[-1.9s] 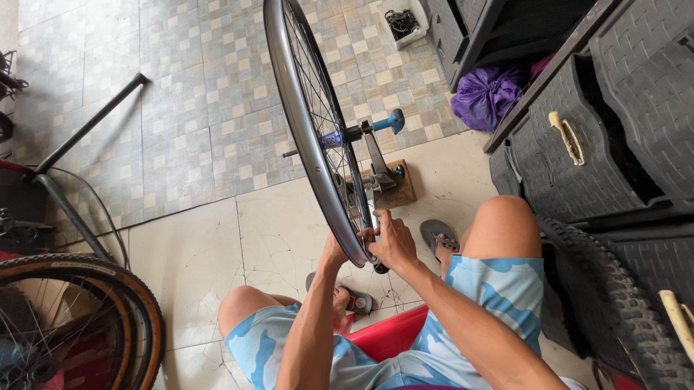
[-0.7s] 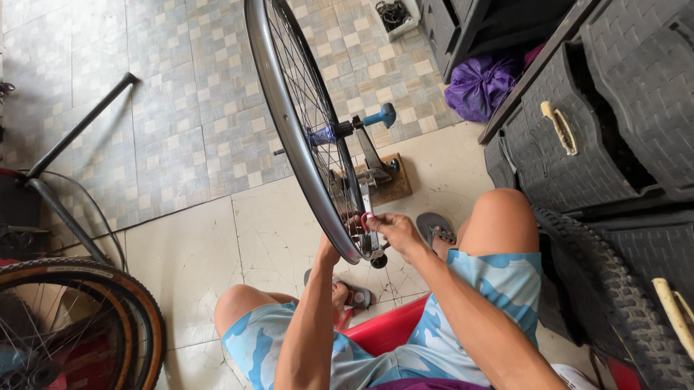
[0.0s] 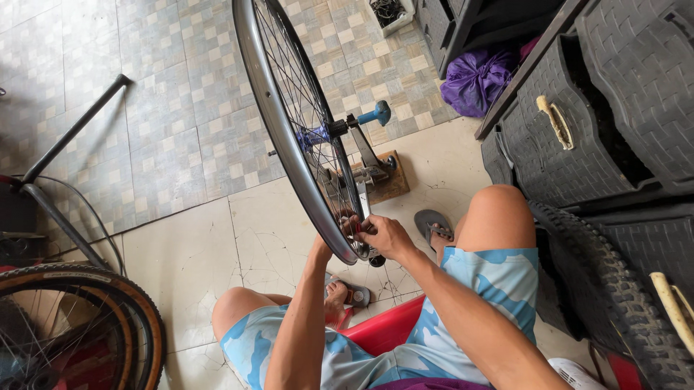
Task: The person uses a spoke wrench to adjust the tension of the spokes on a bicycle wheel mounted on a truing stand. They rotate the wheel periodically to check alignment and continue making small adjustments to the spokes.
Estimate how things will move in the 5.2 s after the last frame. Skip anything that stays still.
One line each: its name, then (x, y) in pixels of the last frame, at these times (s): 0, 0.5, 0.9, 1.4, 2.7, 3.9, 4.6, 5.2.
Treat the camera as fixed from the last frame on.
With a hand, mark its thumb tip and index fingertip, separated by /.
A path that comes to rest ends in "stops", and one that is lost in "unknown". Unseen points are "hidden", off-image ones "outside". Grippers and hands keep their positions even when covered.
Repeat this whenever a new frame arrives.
left hand: (356, 216)/(354, 217) (357, 218)/(351, 218) (364, 221)/(359, 221) (365, 224)/(357, 221) (348, 223)/(349, 210) (356, 223)/(354, 230) (356, 227)/(353, 234) (365, 226)/(358, 226)
right hand: (355, 236)/(364, 232) (357, 237)/(365, 211) (359, 240)/(368, 211) (359, 241)/(373, 206) (359, 236)/(358, 236) (359, 236)/(363, 230) (360, 236)/(362, 212) (355, 244)/(373, 232)

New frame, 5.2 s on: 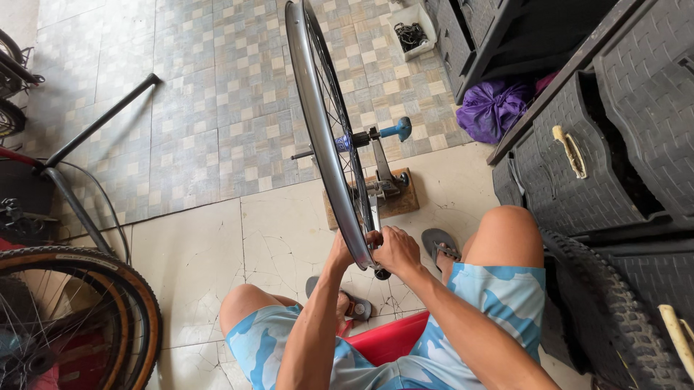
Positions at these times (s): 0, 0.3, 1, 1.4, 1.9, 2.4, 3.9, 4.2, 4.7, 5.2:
small red spoke wrench: (372, 244) (371, 241) (380, 227) (375, 234) (373, 238) (372, 239) (375, 239) (372, 238) (367, 236) (375, 234)
left hand: (376, 233)/(369, 232) (351, 227)/(356, 238) (361, 224)/(363, 222) (366, 226)/(364, 221) (372, 229)/(362, 232) (372, 227)/(365, 232) (372, 231)/(366, 230) (376, 227)/(362, 223) (357, 222)/(360, 215) (366, 224)/(361, 223)
right hand: (365, 250)/(383, 240) (367, 248)/(371, 245) (378, 234)/(379, 233) (369, 241)/(380, 241) (368, 245)/(377, 226) (369, 245)/(373, 218) (372, 244)/(375, 217) (366, 247)/(380, 210) (367, 241)/(365, 240) (372, 239)/(378, 240)

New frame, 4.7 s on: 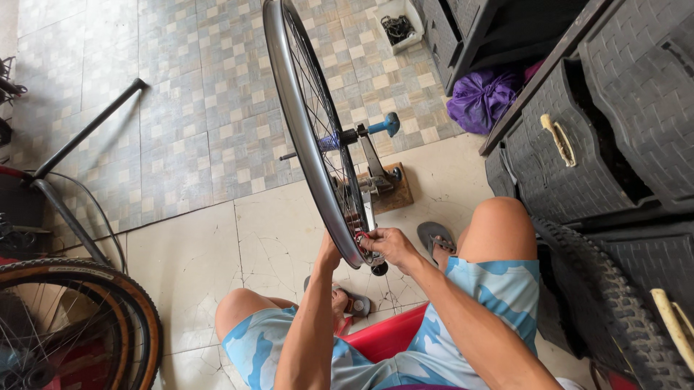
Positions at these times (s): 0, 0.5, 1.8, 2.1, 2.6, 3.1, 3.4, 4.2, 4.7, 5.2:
left hand: (353, 224)/(356, 215) (361, 225)/(357, 224) (368, 238)/(361, 240) (370, 233)/(363, 239) (368, 232)/(355, 239) (365, 234)/(360, 239) (366, 233)/(363, 238) (365, 226)/(360, 221) stops
right hand: (363, 242)/(362, 241) (368, 240)/(375, 240) (366, 247)/(370, 234) (364, 250)/(379, 239) (356, 252)/(376, 241) (365, 246)/(366, 242) (366, 245)/(371, 240) (368, 238)/(373, 239) (361, 249)/(372, 221) (364, 248)/(376, 217)

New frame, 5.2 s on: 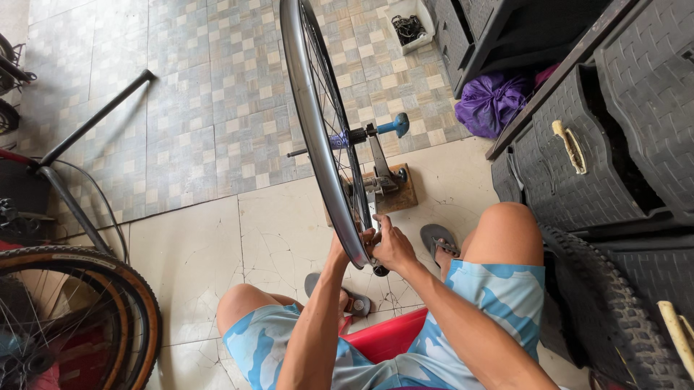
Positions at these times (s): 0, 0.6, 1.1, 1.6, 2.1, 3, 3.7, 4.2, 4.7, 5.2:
left hand: (372, 226)/(362, 225) (372, 232)/(366, 230) (370, 230)/(365, 229) (345, 221)/(349, 223) (355, 224)/(362, 222) (364, 227)/(363, 227) (370, 233)/(358, 242) (362, 231)/(363, 231) (371, 237)/(356, 236) (362, 232)/(363, 233)
right hand: (367, 248)/(379, 217) (362, 250)/(379, 217) (371, 244)/(378, 214) (366, 245)/(366, 223) (372, 235)/(373, 234) (365, 244)/(377, 244) (367, 247)/(375, 232) (373, 247)/(377, 220) (368, 251)/(379, 238) (368, 245)/(376, 249)

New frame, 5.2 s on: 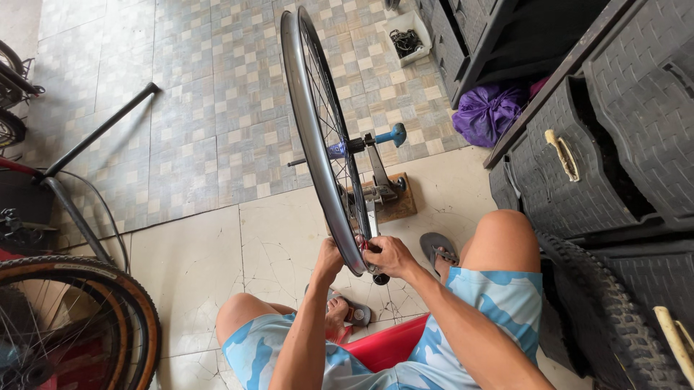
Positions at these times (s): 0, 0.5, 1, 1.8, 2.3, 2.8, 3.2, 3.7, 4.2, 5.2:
left hand: (359, 240)/(360, 242) (364, 243)/(358, 249) (339, 231)/(347, 241) (360, 242)/(359, 250) (365, 235)/(363, 241) (369, 244)/(358, 243) (372, 242)/(361, 248) (370, 244)/(360, 242) (368, 242)/(351, 247) (361, 237)/(362, 237)
right hand: (365, 253)/(373, 258) (367, 256)/(370, 249) (370, 237)/(369, 240) (365, 250)/(370, 248) (367, 256)/(375, 222) (362, 259)/(381, 218) (370, 253)/(370, 222) (367, 256)/(379, 222) (367, 252)/(365, 238) (374, 247)/(368, 245)

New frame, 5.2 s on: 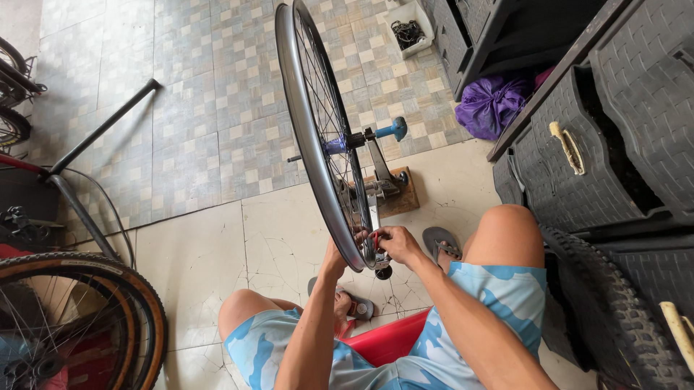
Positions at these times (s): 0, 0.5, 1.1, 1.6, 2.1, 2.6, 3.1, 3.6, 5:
small red spoke wrench: (377, 236) (372, 239) (373, 240) (373, 243) (376, 243) (385, 216) (384, 219) (374, 234) hidden
left hand: (365, 232)/(366, 231) (366, 234)/(367, 239) (369, 236)/(367, 242) (373, 238)/(368, 245) (374, 237)/(361, 244) (368, 221)/(373, 223) (368, 220)/(372, 221) (365, 227)/(366, 233) (373, 235)/(364, 232)
right hand: (378, 241)/(373, 239) (377, 247)/(374, 226) (372, 246)/(376, 245) (373, 248)/(374, 245) (371, 247)/(372, 245) (384, 221)/(386, 221) (383, 225)/(388, 224) (374, 239)/(376, 238) (362, 248)/(378, 218)

